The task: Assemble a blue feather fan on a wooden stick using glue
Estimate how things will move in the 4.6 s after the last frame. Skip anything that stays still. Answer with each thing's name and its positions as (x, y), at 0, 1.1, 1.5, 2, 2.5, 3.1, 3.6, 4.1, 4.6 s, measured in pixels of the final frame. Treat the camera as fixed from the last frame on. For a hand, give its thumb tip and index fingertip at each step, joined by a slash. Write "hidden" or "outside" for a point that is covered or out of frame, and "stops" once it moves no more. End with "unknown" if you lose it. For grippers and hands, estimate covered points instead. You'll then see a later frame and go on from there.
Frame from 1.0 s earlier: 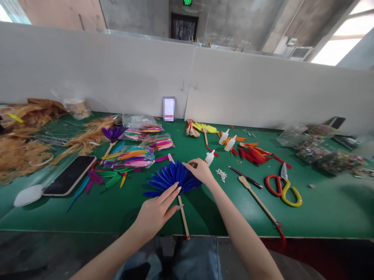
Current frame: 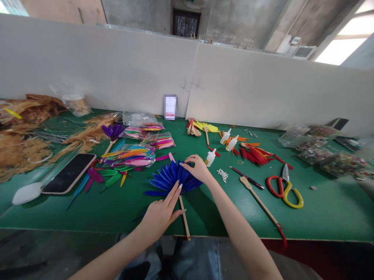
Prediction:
small white glue bottle with yellow label: (210, 158) (210, 158) (210, 158) (210, 158) (210, 158) (212, 156) (195, 186) (199, 183) (182, 178)
single blue feather: hidden hidden hidden hidden hidden (137, 224) (117, 216) (118, 191) hidden
left hand: (179, 207)/(181, 189) (179, 205)/(181, 190) (179, 206)/(182, 190) (178, 206)/(182, 190) (166, 200)/(171, 181) (153, 198)/(159, 183) (135, 189)/(141, 181) (136, 181)/(142, 173) (179, 187)/(176, 183)
right hand: (182, 164)/(183, 164) (197, 166)/(190, 162) (193, 170)/(189, 163) (193, 166)/(191, 163) (221, 157)/(224, 152) (207, 158)/(209, 154) (191, 192)/(195, 179) (189, 188)/(194, 183) (174, 182)/(184, 184)

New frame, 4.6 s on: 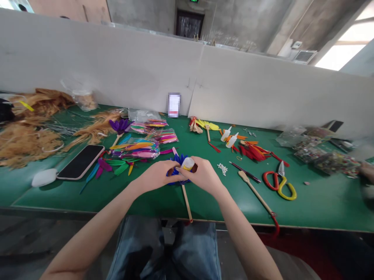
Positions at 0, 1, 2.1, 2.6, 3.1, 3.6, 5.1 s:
left hand: (184, 174)/(180, 172) (189, 177)/(179, 175) (191, 172)/(184, 175) (190, 172)/(187, 172) (194, 170)/(187, 172) (195, 166)/(187, 170) (192, 175)/(189, 170)
right hand: (180, 170)/(189, 172) (184, 171)/(191, 172) (188, 172)/(189, 173) (188, 172)/(189, 173) (192, 171)/(193, 172) (191, 168)/(192, 170) (180, 177)/(190, 173)

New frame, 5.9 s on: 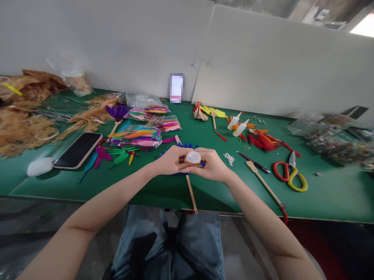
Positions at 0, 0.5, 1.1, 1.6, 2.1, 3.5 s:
left hand: (199, 166)/(190, 164) (201, 164)/(193, 162) (195, 154)/(190, 157) (193, 160)/(187, 161) (198, 171)/(191, 157) (195, 175)/(194, 166)
right hand: (184, 169)/(190, 167) (185, 168)/(191, 164) (186, 160)/(191, 161) (187, 162)/(190, 162) (183, 163)/(193, 166) (186, 164)/(192, 168)

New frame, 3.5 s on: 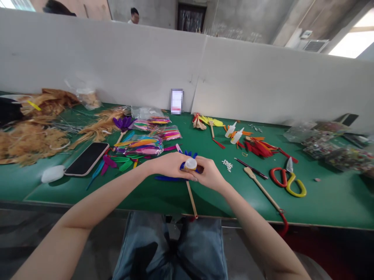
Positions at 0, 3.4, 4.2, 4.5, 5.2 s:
small white glue bottle with yellow label: (190, 166) (194, 163) (194, 162) (195, 162) (194, 158)
left hand: (194, 180)/(194, 172) (170, 167)/(169, 156) (201, 168)/(194, 169) (202, 169)/(195, 166) (200, 164)/(199, 156)
right hand: (186, 169)/(192, 173) (187, 165)/(191, 170) (196, 170)/(196, 171) (198, 168)/(199, 171) (195, 165)/(192, 163)

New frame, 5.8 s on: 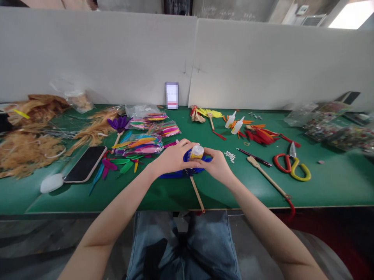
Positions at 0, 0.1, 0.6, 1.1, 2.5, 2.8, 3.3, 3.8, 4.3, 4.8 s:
small white glue bottle with yellow label: (196, 154) (195, 153) (193, 156) (194, 156) (192, 157) (190, 157) (190, 158) (190, 158) (191, 157) (193, 155)
left hand: (202, 166)/(200, 146) (202, 168)/(200, 149) (198, 170)/(198, 158) (197, 165)/(197, 158) (195, 164)/(196, 155) (194, 165)/(195, 156) (194, 166)/(195, 157) (193, 165)/(194, 159) (195, 163)/(196, 156) (198, 163)/(199, 153)

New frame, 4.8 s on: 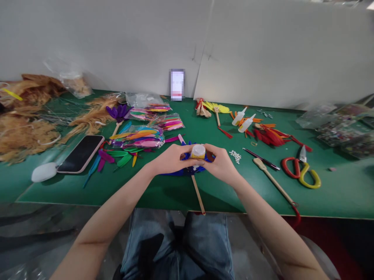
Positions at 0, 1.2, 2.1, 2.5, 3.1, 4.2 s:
small white glue bottle with yellow label: (198, 154) (192, 157) (189, 159) (186, 160) (196, 151) (203, 161)
left hand: (202, 163)/(203, 152) (197, 166)/(197, 156) (181, 141)/(186, 138) (181, 142)/(187, 141) (180, 142)/(186, 141) (175, 158)/(178, 151)
right hand: (197, 160)/(198, 158) (192, 162)/(191, 158) (183, 164)/(189, 161) (180, 168)/(186, 163) (190, 157)/(196, 153) (195, 165)/(198, 163)

